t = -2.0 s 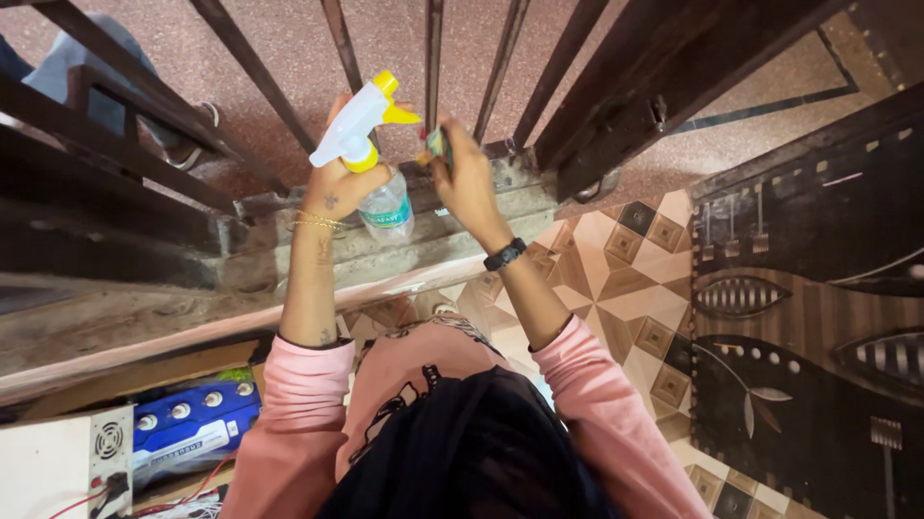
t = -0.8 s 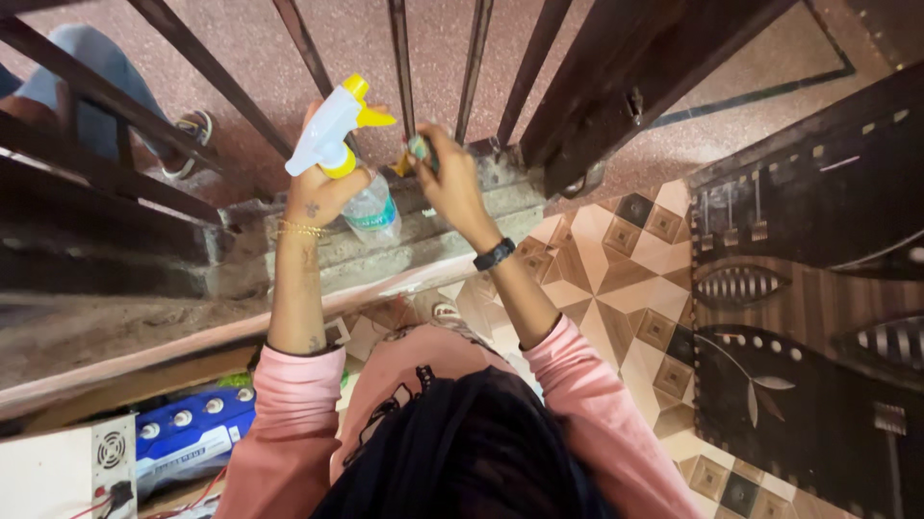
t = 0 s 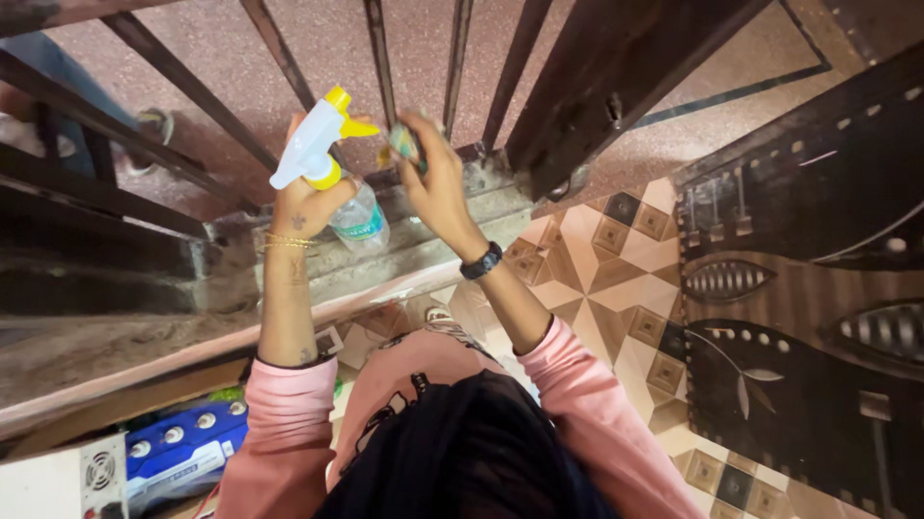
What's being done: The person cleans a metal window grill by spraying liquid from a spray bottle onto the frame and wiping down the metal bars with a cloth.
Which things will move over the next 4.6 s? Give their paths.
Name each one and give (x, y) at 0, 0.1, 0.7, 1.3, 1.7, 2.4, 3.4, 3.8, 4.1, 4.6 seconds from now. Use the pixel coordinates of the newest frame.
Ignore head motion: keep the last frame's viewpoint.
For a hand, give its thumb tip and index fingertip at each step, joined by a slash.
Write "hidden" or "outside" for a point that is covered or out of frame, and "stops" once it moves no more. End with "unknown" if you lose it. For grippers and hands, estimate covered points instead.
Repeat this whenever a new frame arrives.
clear spray bottle with white and yellow trigger head: (329, 173) (331, 183) (338, 181) (318, 217) (300, 274) (334, 274) (334, 283) (327, 282) (321, 279) (319, 266)
small multicolored cloth: (401, 144) (402, 126) (411, 146) (420, 165) (442, 178) (441, 186) (432, 185) (448, 181) (464, 179) (410, 197)
left hand: (353, 187)/(335, 125) (357, 191)/(321, 126) (361, 194)/(345, 131) (347, 225)/(305, 131) (324, 262)/(315, 212) (340, 265)/(339, 218) (346, 279)/(342, 235) (345, 281)/(336, 239) (344, 278)/(331, 236) (350, 264)/(332, 228)
right hand: (404, 158)/(405, 119) (399, 143)/(405, 94) (407, 155)/(413, 110) (422, 180)/(426, 139) (449, 196)/(450, 158) (459, 195)/(445, 173) (443, 196)/(446, 169) (457, 191)/(444, 172) (456, 183)/(459, 182) (422, 210)/(410, 173)

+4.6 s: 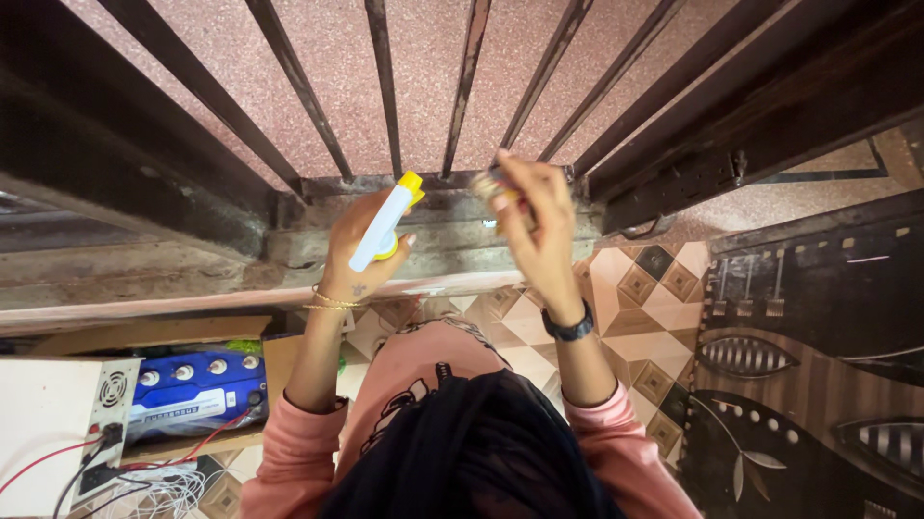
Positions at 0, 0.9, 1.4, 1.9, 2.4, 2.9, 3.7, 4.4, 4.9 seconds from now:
clear spray bottle with white and yellow trigger head: (383, 231) (402, 215) (397, 207) (406, 216) (404, 216) (393, 222) (395, 232) (399, 225) (351, 229)
small multicolored cloth: (494, 185) (452, 194) (539, 197) (525, 183) (515, 176) (539, 176) (499, 180) (528, 175) (488, 175)
left hand: (410, 236)/(405, 197) (422, 224)/(406, 199) (418, 221)/(415, 179) (422, 228)/(424, 186) (422, 231)/(421, 195) (413, 232)/(407, 206) (413, 245)/(400, 232) (412, 234)/(402, 216) (380, 238)/(370, 201)
right hand: (502, 200)/(501, 161) (418, 225)/(406, 188) (542, 188)/(556, 164) (504, 196)/(512, 177) (505, 203)/(500, 181) (523, 201)/(516, 179) (495, 204)/(482, 187) (517, 199)/(507, 183) (480, 195)/(470, 177)

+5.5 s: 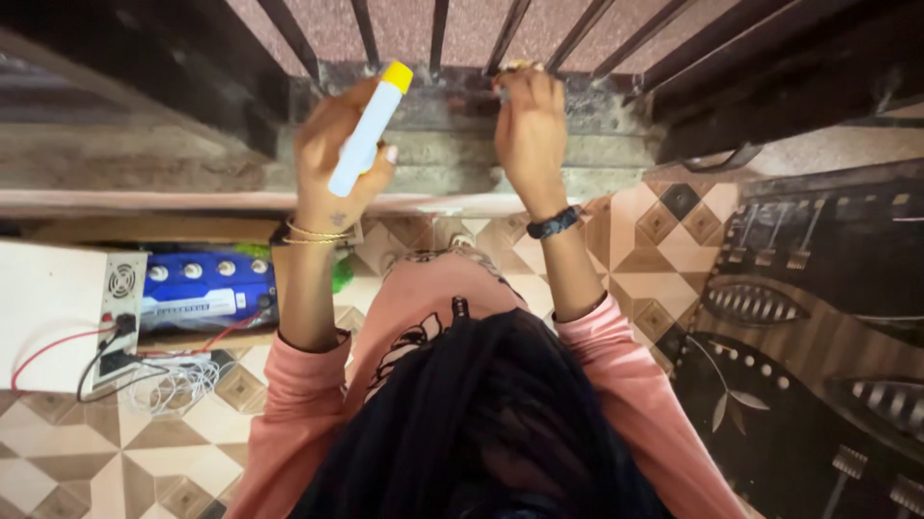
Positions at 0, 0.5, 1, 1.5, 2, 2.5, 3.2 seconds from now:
clear spray bottle with white and yellow trigger head: (365, 140) (345, 126) (350, 128) (360, 138) (329, 131) (322, 128) (350, 137)
small multicolored cloth: (517, 72) (471, 70) (427, 68) (426, 67) (489, 75) (489, 82) (559, 86)
left hand: (391, 153)/(379, 119) (376, 134)/(361, 80) (378, 141)/(356, 114) (386, 148)/(369, 115) (361, 141)/(342, 79) (356, 137)/(336, 83) (373, 152)/(356, 126)
right hand: (509, 110)/(499, 81) (413, 109)/(396, 77) (389, 115)/(382, 97) (406, 111)/(395, 85) (474, 105)/(466, 96) (494, 114)/(480, 91) (546, 111)/(538, 91)

